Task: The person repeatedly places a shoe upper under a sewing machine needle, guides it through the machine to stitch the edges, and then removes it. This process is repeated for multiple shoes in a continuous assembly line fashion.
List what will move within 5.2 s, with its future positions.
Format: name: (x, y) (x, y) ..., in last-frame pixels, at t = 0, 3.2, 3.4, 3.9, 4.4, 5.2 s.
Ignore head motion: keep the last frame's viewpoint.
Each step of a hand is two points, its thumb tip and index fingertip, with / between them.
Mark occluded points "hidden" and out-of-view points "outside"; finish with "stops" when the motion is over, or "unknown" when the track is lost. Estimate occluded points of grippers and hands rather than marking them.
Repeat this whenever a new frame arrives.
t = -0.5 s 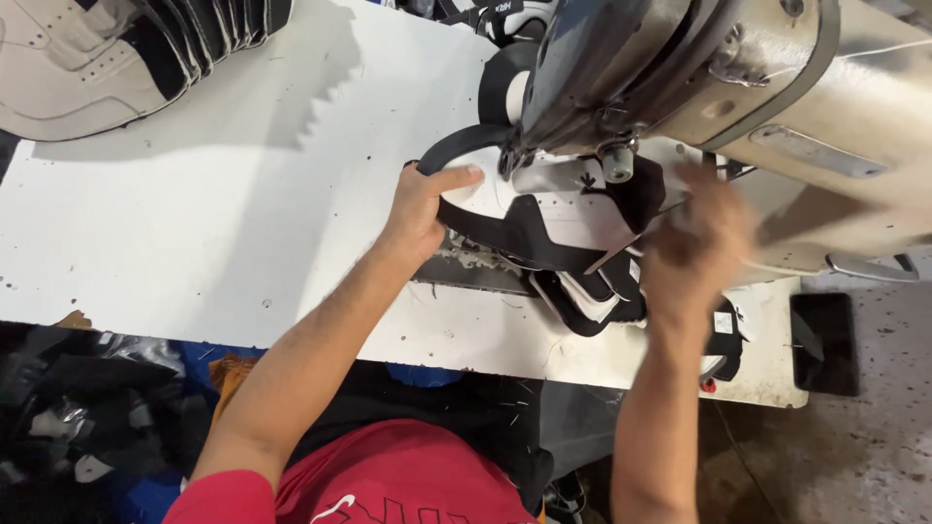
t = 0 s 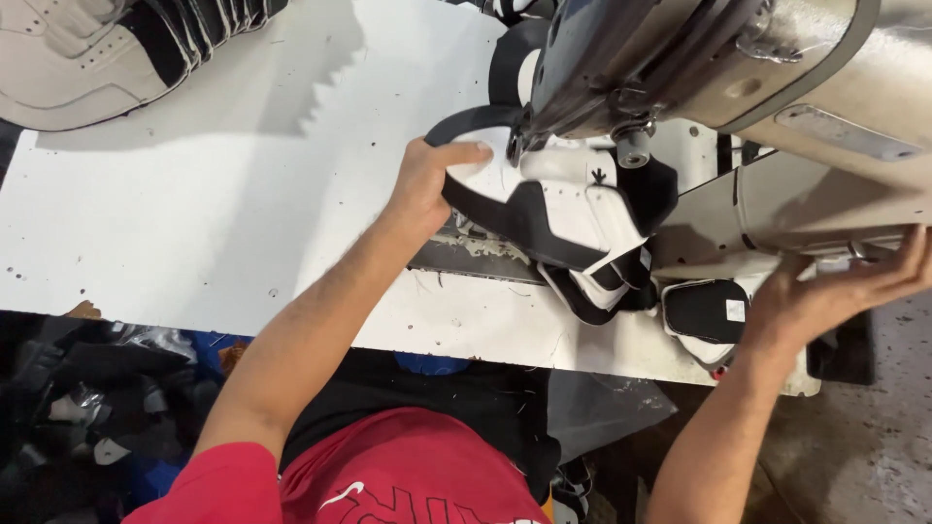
black and white shoe upper: (546, 196) (471, 134) stops
stack of nested shoe uppers: (124, 51) (124, 51) (124, 51) (151, 14) (144, 89) (125, 204)
black and white shoe tongue: hidden (329, 186) (431, 274) (451, 297) (443, 304) (482, 291)
left hand: (482, 150)/(487, 139) (339, 223)/(330, 213) (408, 305)/(405, 291) (202, 45)/(205, 28) (209, 103)/(194, 84) (278, 366)/(270, 273)

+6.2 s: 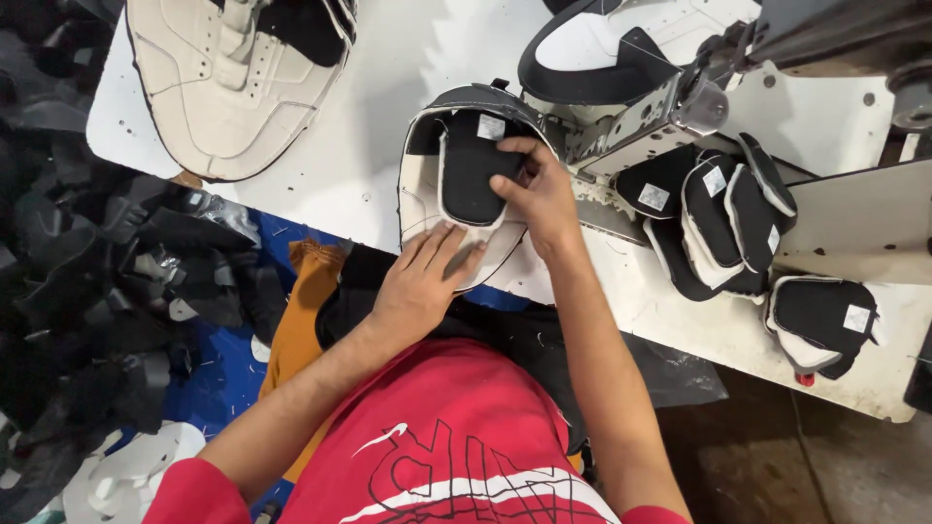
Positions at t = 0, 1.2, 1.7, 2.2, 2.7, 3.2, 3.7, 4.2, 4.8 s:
black and white shoe upper: (469, 196) (490, 185) (558, 217) (578, 237) (574, 237) (697, 169) (737, 103) (752, 110) (737, 120)
black and white shoe tongue: (476, 167) (484, 172) (563, 242) (573, 264) (577, 263) (705, 208) (758, 95) (730, 95) (746, 103)
left hand: (458, 281)/(483, 243) (480, 274)/(478, 220) (456, 234)/(459, 212) (496, 236)/(503, 219) (502, 230)/(512, 213) (596, 170)/(611, 146) (643, 82)/(650, 68) (651, 73)/(655, 59) (645, 69)/(652, 54)
right hand: (485, 189)/(496, 151) (522, 238)/(533, 214) (621, 239)/(613, 206) (613, 269)/(618, 248) (615, 272)/(627, 239) (727, 244)/(808, 196) (790, 132)/(850, 80) (736, 78)/(730, 46) outside

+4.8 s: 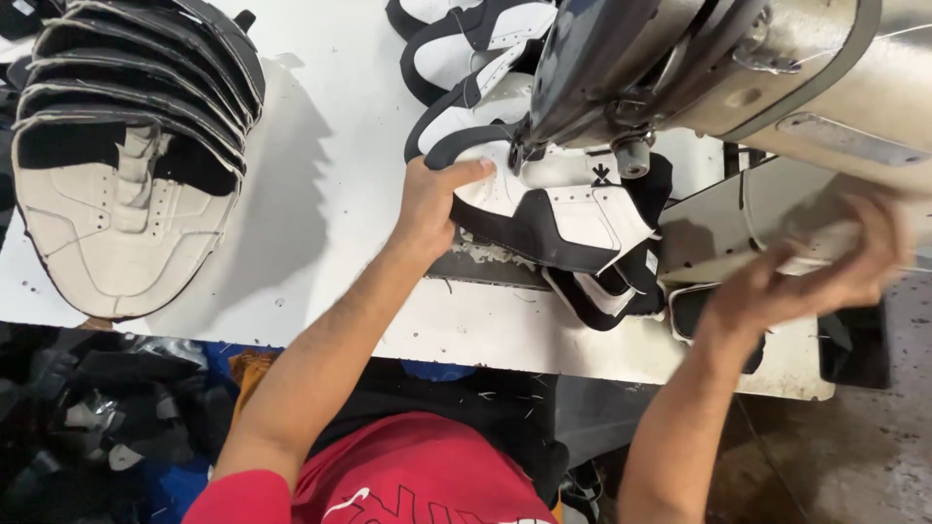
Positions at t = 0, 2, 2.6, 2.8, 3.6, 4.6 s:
black and white shoe upper: (542, 204) (514, 99) (479, 140) stops
black and white shoe upper: hidden hidden hidden (179, 206) (393, 282) (395, 277)
black and white shoe tongue: (640, 213) (640, 213) (633, 204) (644, 224) (498, 311) (377, 270)
left hand: (487, 162)/(492, 148) (474, 94)/(477, 84) (313, 278)/(298, 208) (201, 301)/(216, 237) (416, 380)/(416, 331) (405, 372)/(405, 311)
right hand: (776, 220)/(816, 197) (926, 258)/(929, 236) (624, 194)/(660, 187) (629, 196)/(665, 187) (528, 311)/(544, 282) (402, 286)/(399, 253)

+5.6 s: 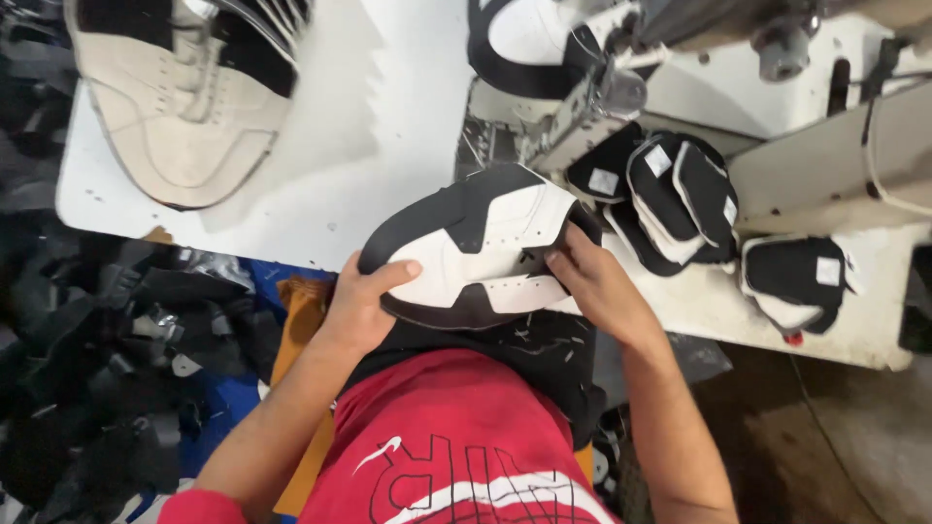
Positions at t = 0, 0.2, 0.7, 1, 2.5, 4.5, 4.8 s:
black and white shoe upper: (478, 247) (486, 256) (502, 270) (577, 212) (615, 96) outside outside
black and white shoe tongue: (502, 263) (516, 274) (527, 286) (612, 247) (639, 82) hidden hidden
black and white shoe tongue: (706, 196) (706, 196) (706, 196) (706, 196) (706, 196) (706, 196) (701, 174)
left hand: (404, 269)/(412, 242) (425, 265)/(434, 243) (439, 274)/(454, 254) (496, 220)/(512, 199) (532, 72)/(538, 57) outside (441, 77)/outside
right hand: (548, 249)/(541, 221) (551, 270)/(550, 246) (565, 288)/(564, 261) (642, 279)/(700, 226) (893, 173)/outside unknown

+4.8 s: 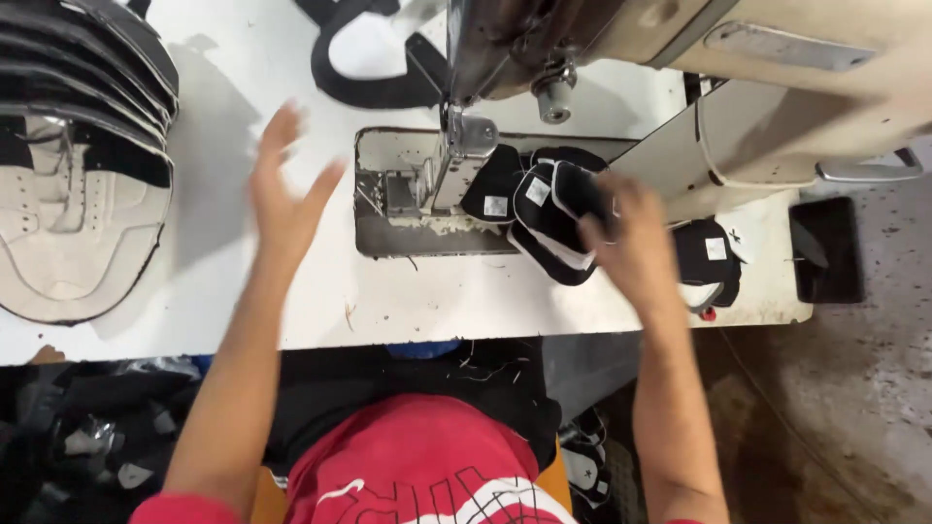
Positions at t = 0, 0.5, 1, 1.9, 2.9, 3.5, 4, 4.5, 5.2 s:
black and white shoe upper: hidden (82, 233) (346, 258) (363, 263) (345, 259) (404, 290) (427, 301) stops
black and white shoe tongue: (585, 201) (535, 237) (481, 266) (368, 248) (347, 251) (444, 306) (448, 317) (465, 315) (467, 314)
left hand: (335, 165)/(283, 105) (169, 301)/(118, 251) (397, 344)/(375, 286) (386, 352)/(385, 309) (367, 331)/(355, 285) (362, 328)/(366, 305) (373, 324)/(375, 298) (379, 315)/(385, 293) (384, 315)/(392, 293)
right hand: (621, 228)/(623, 182) (560, 281)/(548, 257) (487, 299)/(504, 262) (383, 271)/(381, 236) (404, 298)/(403, 277) (476, 297)/(470, 261) (486, 307)/(489, 287) (492, 315)/(491, 277) (492, 317)/(497, 276)

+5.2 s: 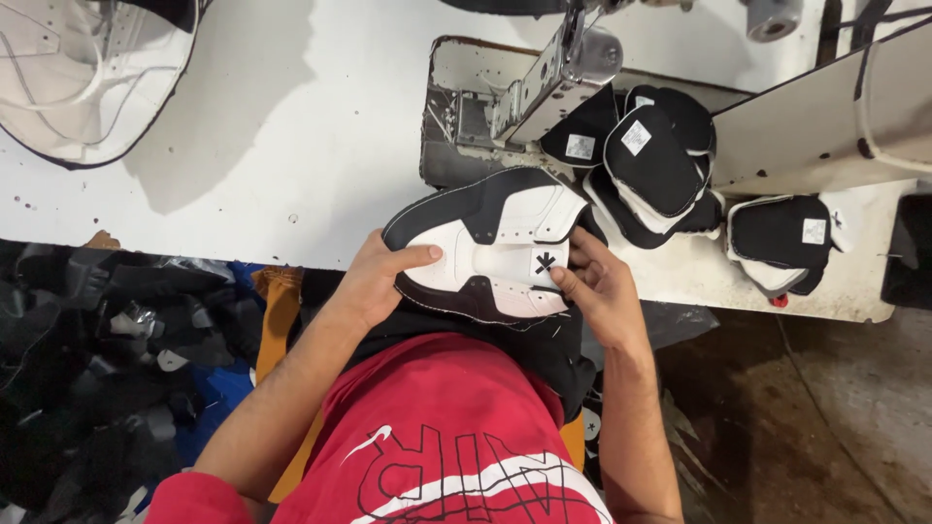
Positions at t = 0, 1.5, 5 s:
black and white shoe upper: (488, 247) (597, 99) outside
black and white shoe tongue: (521, 263) (618, 62) hidden
left hand: (436, 254)/(445, 229) (520, 54)/(530, 31) (376, 17)/outside
right hand: (553, 273)/(563, 227) (625, 10)/outside unknown

